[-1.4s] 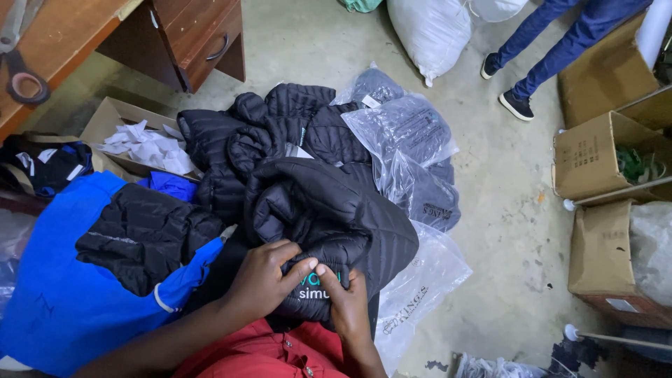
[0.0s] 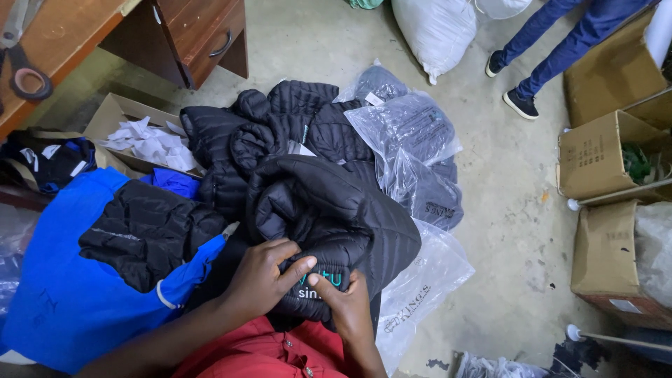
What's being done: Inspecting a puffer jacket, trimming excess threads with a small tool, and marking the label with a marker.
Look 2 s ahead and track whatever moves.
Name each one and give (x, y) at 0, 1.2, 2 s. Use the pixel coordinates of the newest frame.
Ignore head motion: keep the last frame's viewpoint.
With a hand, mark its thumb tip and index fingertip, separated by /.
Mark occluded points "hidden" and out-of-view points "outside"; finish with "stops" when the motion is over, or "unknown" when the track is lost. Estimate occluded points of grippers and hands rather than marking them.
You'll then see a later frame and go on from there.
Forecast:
right hand: (315, 279)/(314, 276) (344, 266)/(333, 285) (345, 266)/(334, 287)

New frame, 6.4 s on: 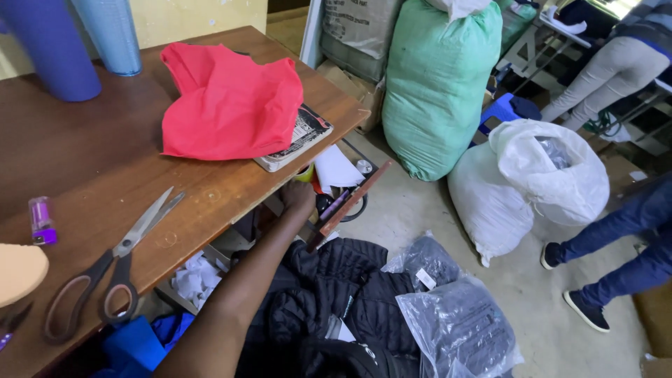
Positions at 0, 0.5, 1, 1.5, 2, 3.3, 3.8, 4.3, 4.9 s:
black and silver marker: hidden (294, 179) (284, 353) outside outside outside outside outside outside
left hand: (312, 193)/(306, 194) (304, 182)/(299, 177) (270, 321)/(282, 310) outside outside outside outside outside outside

